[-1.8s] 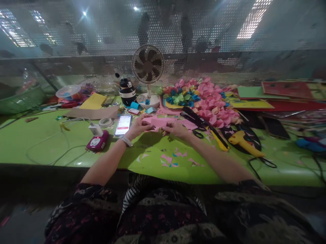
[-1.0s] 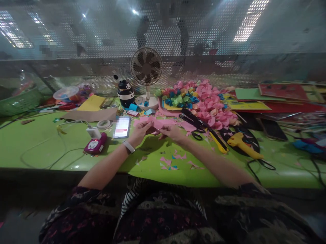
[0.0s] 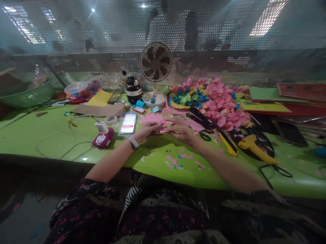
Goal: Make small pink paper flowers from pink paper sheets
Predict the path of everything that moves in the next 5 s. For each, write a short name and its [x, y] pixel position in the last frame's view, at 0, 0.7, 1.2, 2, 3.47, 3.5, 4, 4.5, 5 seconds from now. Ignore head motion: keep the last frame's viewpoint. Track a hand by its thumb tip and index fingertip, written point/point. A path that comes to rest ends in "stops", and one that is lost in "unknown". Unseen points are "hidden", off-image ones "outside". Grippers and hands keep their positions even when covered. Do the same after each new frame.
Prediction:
pink paper piece: [164, 127] [165, 128] [166, 127] [167, 127] [166, 138] [166, 138] [165, 135] [166, 133] [161, 129]
left hand: [163, 126]/[160, 128] [166, 129]/[167, 128] [167, 130]/[168, 130] [167, 130]/[168, 131] [168, 137]/[165, 140] [168, 137]/[164, 140] [166, 135]/[163, 137] [167, 135]/[164, 136] [165, 128]/[162, 129]
right hand: [168, 132]/[162, 132] [166, 126]/[168, 128] [166, 126]/[170, 129] [167, 123]/[170, 125] [166, 133]/[172, 137] [165, 134]/[171, 138] [163, 133]/[170, 137] [164, 131]/[171, 136] [207, 138]/[207, 136]

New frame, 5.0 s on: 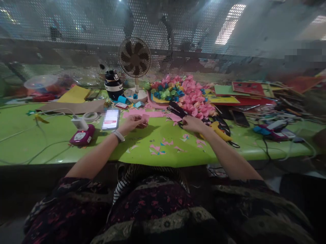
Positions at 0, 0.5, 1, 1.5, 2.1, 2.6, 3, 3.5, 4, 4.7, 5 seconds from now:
black-handled scissors: [181, 123] [181, 124] [180, 124] [179, 124] [149, 120] [154, 117] [152, 118] stops
left hand: [148, 120]/[145, 121] [148, 121]/[146, 122] [148, 121]/[146, 123] [147, 119]/[145, 120] [144, 112]/[142, 115] [144, 111]/[143, 114] [144, 111]/[142, 114] [146, 113]/[144, 116] [147, 115]/[146, 117] [146, 114]/[145, 118] [144, 112]/[143, 116]
right hand: [185, 127]/[184, 125] [183, 129]/[182, 122] [186, 129]/[183, 123] [181, 130]/[176, 123] [151, 127]/[152, 120] [152, 123]/[154, 118] [150, 124]/[151, 121] [151, 123]/[151, 120] [151, 124]/[152, 121] stops

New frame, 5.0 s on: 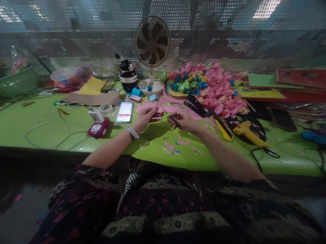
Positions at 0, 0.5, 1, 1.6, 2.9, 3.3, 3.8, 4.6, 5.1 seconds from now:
black-handled scissors: [169, 116] [169, 117] [169, 117] [170, 116] [174, 126] stops
pink paper piece: [158, 110] [160, 111] [159, 111] [159, 111] [161, 128] stops
pink paper piece: [195, 115] [195, 115] [195, 115] [195, 115] [193, 114] [193, 115] [175, 114] [168, 113] [167, 115]
left hand: [159, 107]/[158, 111] [160, 108]/[158, 112] [159, 107]/[157, 112] [161, 108]/[157, 113] [159, 113]/[154, 121] [159, 114]/[156, 119] [164, 111]/[167, 115] [165, 115]/[166, 108] [166, 115]/[166, 109]
right hand: [166, 121]/[169, 119] [165, 121]/[168, 119] [165, 121]/[168, 120] [164, 121]/[169, 121] [193, 116]/[191, 113] [193, 118]/[194, 118] [179, 116]/[175, 115] [169, 119]/[173, 118] [167, 119]/[172, 122]

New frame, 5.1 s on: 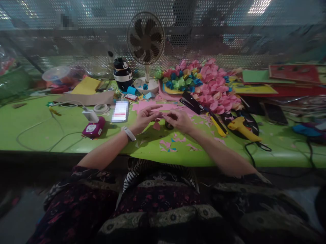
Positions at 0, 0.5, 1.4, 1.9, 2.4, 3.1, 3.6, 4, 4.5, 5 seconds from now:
pink paper piece: [161, 113] [161, 113] [160, 116] [160, 110] [160, 114] [160, 116] [162, 116] [163, 116] [163, 117] [165, 118]
left hand: [161, 113]/[162, 107] [161, 116]/[160, 106] [161, 119]/[159, 110] [156, 116]/[153, 106] [159, 110]/[156, 115] [160, 118]/[157, 115] [162, 120]/[162, 117] [162, 119]/[163, 118] stops
right hand: [162, 117]/[168, 120] [163, 116]/[168, 120] [160, 121]/[164, 123] [162, 119]/[166, 121] [162, 119]/[161, 117] [162, 119]/[160, 119] [161, 116]/[165, 117] [161, 115]/[165, 117] [162, 115]/[166, 117] [166, 111]/[170, 119]

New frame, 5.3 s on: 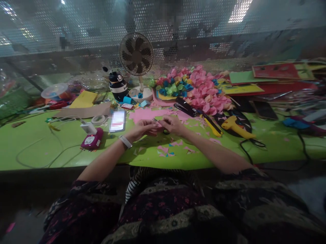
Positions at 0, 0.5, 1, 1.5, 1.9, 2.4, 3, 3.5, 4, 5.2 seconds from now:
black-handled scissors: [165, 129] [165, 129] [163, 126] [171, 126] [164, 116] [159, 122] stops
pink paper piece: [158, 125] [158, 127] [153, 123] [150, 121] stops
left hand: [159, 126]/[159, 127] [160, 129]/[158, 130] [153, 118]/[151, 120] [152, 117]/[151, 119] [150, 114]/[149, 117] [150, 114]/[150, 116] [151, 115]/[150, 117] [150, 114]/[150, 116] [150, 114]/[150, 116] [151, 117]/[151, 119]
right hand: [157, 122]/[164, 126] [158, 124]/[163, 128] [166, 130]/[169, 126] [173, 131]/[179, 130] [162, 120]/[168, 121] [158, 128]/[163, 127] [158, 128]/[164, 127] [158, 124]/[165, 126] stops

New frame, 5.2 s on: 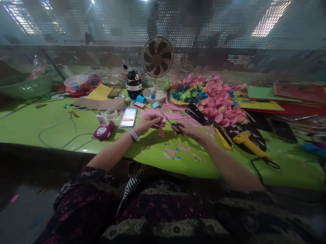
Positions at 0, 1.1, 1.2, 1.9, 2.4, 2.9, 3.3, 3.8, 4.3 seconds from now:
black-handled scissors: [171, 125] [173, 123] [174, 121] [177, 124] [180, 126] hidden hidden hidden hidden
pink paper piece: [162, 134] [162, 134] [162, 134] [162, 134] [162, 134] [162, 134] [163, 135] [165, 123] [169, 123]
pink paper piece: [162, 120] [162, 119] [161, 119] [163, 120] [164, 122] [169, 122] [173, 118] [171, 123] [174, 128]
left hand: [163, 118]/[162, 120] [163, 117]/[161, 119] [163, 116]/[161, 118] [159, 117]/[162, 117] [165, 121]/[167, 115] [169, 124]/[172, 115] [162, 136]/[163, 132] [166, 126]/[167, 125] [170, 129]/[168, 115]
right hand: [168, 127]/[175, 131] [170, 126]/[176, 128] [171, 125]/[177, 127] [179, 127]/[183, 127] [182, 128]/[186, 128] [167, 124]/[167, 126] [173, 119]/[173, 120] [171, 122]/[171, 123] [172, 122]/[172, 125]

